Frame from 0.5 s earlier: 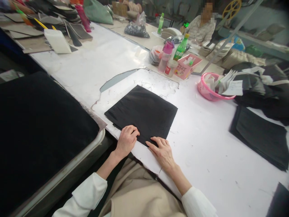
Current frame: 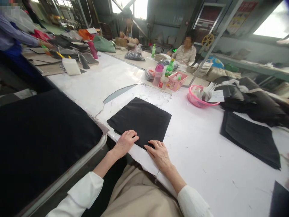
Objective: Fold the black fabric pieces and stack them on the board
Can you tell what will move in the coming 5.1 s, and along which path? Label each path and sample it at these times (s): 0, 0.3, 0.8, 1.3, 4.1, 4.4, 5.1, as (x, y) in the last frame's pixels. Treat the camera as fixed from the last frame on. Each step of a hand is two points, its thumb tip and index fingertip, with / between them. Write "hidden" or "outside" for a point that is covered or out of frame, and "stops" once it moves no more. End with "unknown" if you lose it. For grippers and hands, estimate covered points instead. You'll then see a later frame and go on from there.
black fabric piece: (141, 122) (141, 122) (141, 122) (147, 123) (117, 90) (68, 123) (54, 150)
left hand: (134, 141)/(139, 140) (131, 139)/(137, 139) (132, 134)/(138, 134) (161, 109)/(164, 107) (88, 87)/(87, 92) outside outside
right hand: (148, 150)/(144, 147) (149, 150)/(145, 146) (150, 144)/(147, 143) (153, 144)/(149, 141) unknown

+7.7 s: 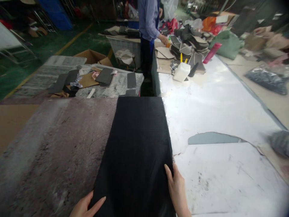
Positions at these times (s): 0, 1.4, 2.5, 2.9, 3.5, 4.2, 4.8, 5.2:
black fabric piece: (135, 184) (137, 195) (139, 174) (139, 173) (138, 163) stops
right hand: (167, 166)/(167, 168) (169, 196)/(173, 191) unknown

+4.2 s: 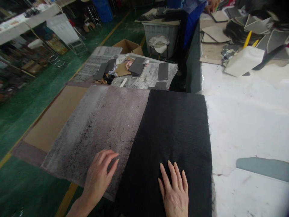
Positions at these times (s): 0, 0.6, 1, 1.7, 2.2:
left hand: (117, 161)/(118, 156) (147, 138)/(149, 137) (146, 137)/(147, 136) (138, 144)/(141, 143) (135, 154)/(141, 147)

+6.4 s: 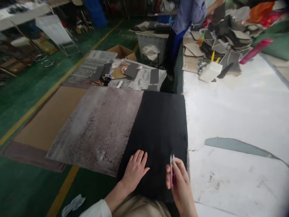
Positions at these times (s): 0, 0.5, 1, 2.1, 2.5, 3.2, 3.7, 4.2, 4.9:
small thread snips: (172, 169) (151, 150) (152, 149) (146, 134) (143, 132) (149, 136) (146, 139) stops
left hand: (147, 165)/(148, 154) (138, 140)/(142, 135) (142, 132)/(142, 133) (139, 132)/(139, 132) (138, 132)/(140, 132) (137, 133)/(138, 132) (138, 135)/(142, 131) (139, 134)/(141, 134) (138, 135)/(139, 135)
right hand: (176, 165)/(172, 163) (152, 152)/(151, 151) (153, 151)/(151, 152) (146, 136)/(147, 131) (144, 134)/(143, 130) (150, 137)/(148, 135) (146, 140)/(145, 139) stops

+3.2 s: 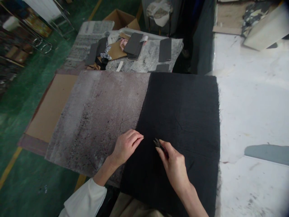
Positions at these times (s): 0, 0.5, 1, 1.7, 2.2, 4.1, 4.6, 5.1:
small thread snips: (160, 146) (155, 149) (154, 149) (154, 150) (153, 150) (156, 152) (173, 157) (193, 151)
left hand: (141, 139)/(143, 138) (143, 141)/(149, 135) (144, 141)/(147, 139) (142, 141)/(144, 141) (141, 145)/(143, 145) unknown
right hand: (160, 148)/(158, 143) (155, 151)/(153, 148) (155, 151)/(153, 147) (154, 153)/(154, 150) (153, 152)/(153, 153) (155, 154)/(154, 151) (173, 162)/(171, 159) (190, 153)/(190, 148)

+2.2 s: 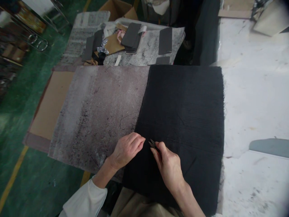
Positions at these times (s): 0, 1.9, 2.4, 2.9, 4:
small thread snips: (154, 146) (158, 148) (175, 153) (196, 146) (193, 148)
right hand: (155, 148)/(155, 149) (156, 150)/(156, 147) (176, 158)/(173, 155) (193, 148)/(193, 144) (191, 150)/(190, 145)

